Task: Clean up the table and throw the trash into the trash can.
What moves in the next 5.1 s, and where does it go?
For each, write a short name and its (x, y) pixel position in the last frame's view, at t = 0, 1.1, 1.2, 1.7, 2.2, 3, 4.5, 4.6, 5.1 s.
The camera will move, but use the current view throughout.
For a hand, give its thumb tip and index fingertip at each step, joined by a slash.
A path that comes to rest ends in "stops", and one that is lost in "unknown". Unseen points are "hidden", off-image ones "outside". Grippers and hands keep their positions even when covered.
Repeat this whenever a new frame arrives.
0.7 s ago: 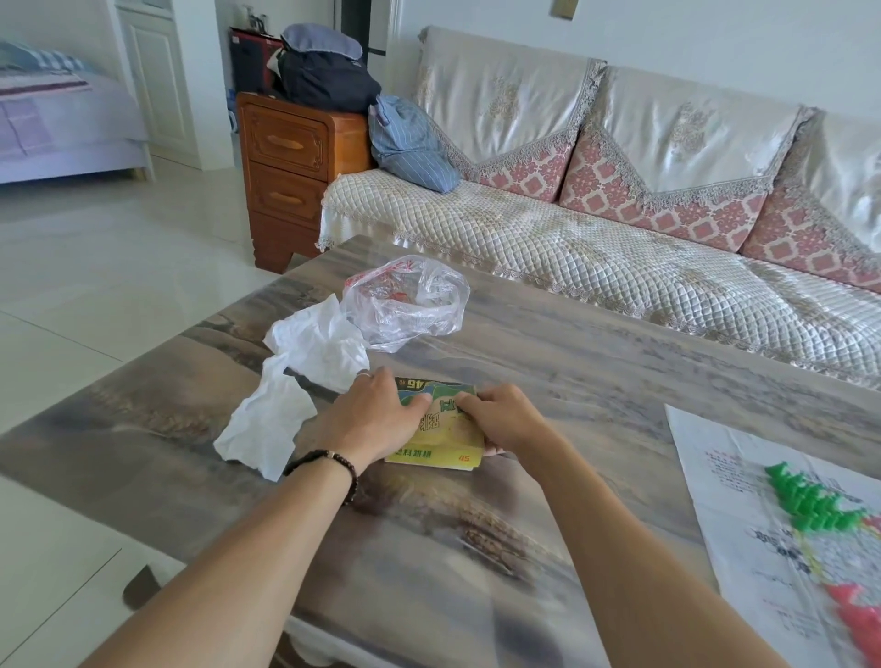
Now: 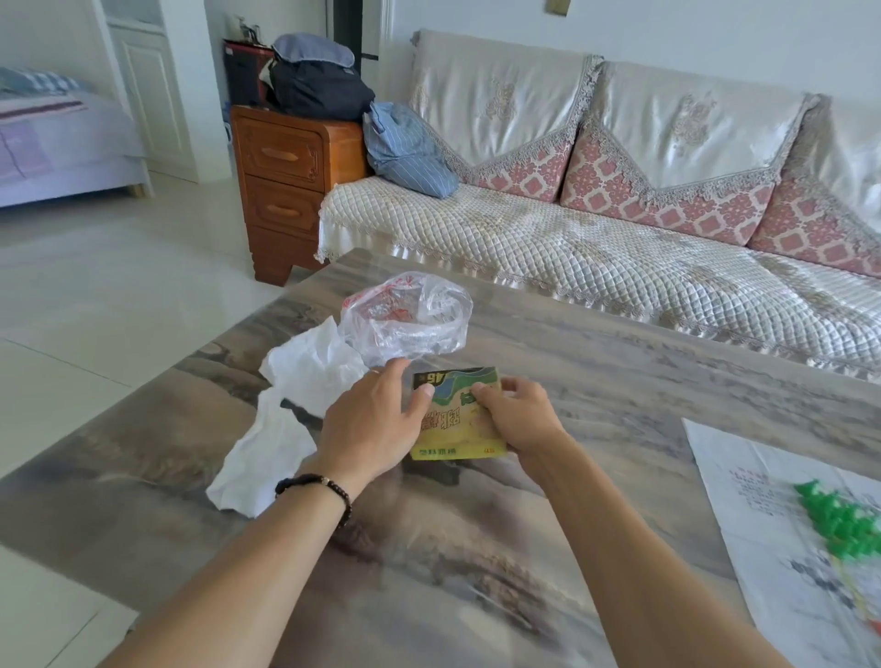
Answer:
yellow and green box: (456, 413) (542, 403) (543, 420) (482, 437) (505, 452) (518, 458) (524, 505) (526, 501) (506, 377)
clear plastic bag with red print: (406, 317) (500, 433) (500, 439) (493, 448) (513, 469) (542, 457) (538, 524) (539, 525) (503, 482)
left hand: (428, 377)/(408, 352) (460, 437)/(471, 446) (452, 447)/(468, 433) (430, 453)/(453, 414) (435, 438)/(437, 445) (475, 356)/(473, 373) (497, 546)/(471, 433) (494, 534)/(474, 435) (440, 480)/(441, 447)
right hand: (474, 383)/(479, 391) (570, 379)/(555, 389) (567, 398)/(557, 406) (508, 403)/(520, 412) (561, 464)/(557, 456) (578, 422)/(587, 410) (498, 508)/(518, 472) (503, 498)/(518, 473) (521, 350)/(529, 366)

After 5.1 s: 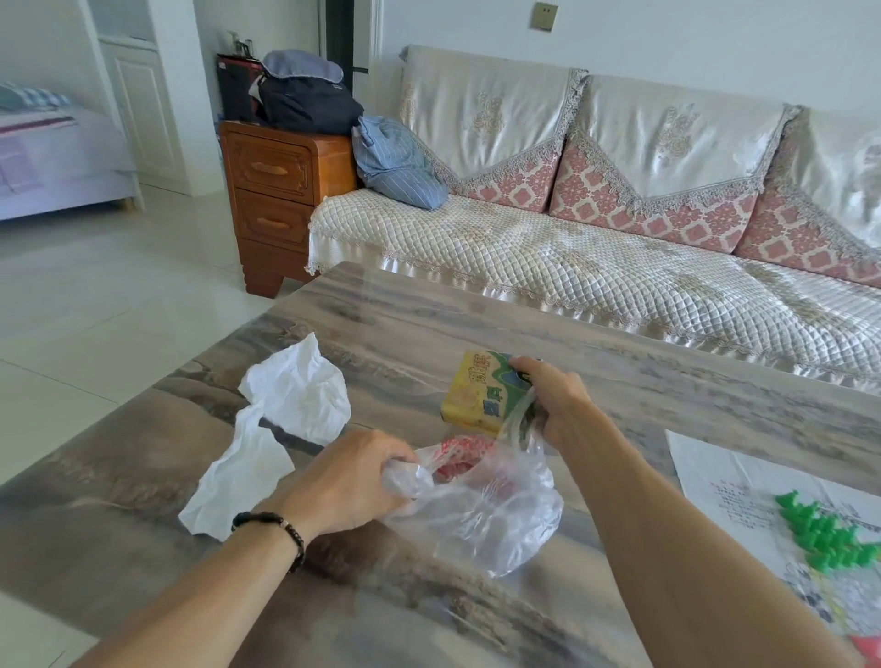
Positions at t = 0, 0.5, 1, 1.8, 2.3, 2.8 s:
yellow and green box: (487, 393) (452, 395) (452, 395) (452, 395) (452, 395) hidden
clear plastic bag with red print: (482, 501) (459, 495) (403, 449) (432, 426) outside hidden
long crumpled white tissue: (235, 478) (235, 478) (280, 467) hidden hidden hidden
rounded crumpled white tissue: (297, 390) (297, 390) (297, 390) (353, 415) (858, 624) hidden
left hand: (418, 499)/(421, 465) (398, 479)/(362, 488) (331, 482)/(304, 425) (348, 403)/(344, 396) outside/(862, 645) unknown
right hand: (502, 365)/(510, 381) (471, 394)/(466, 382) (412, 473)/(422, 479) (463, 412)/(440, 424) outside unknown

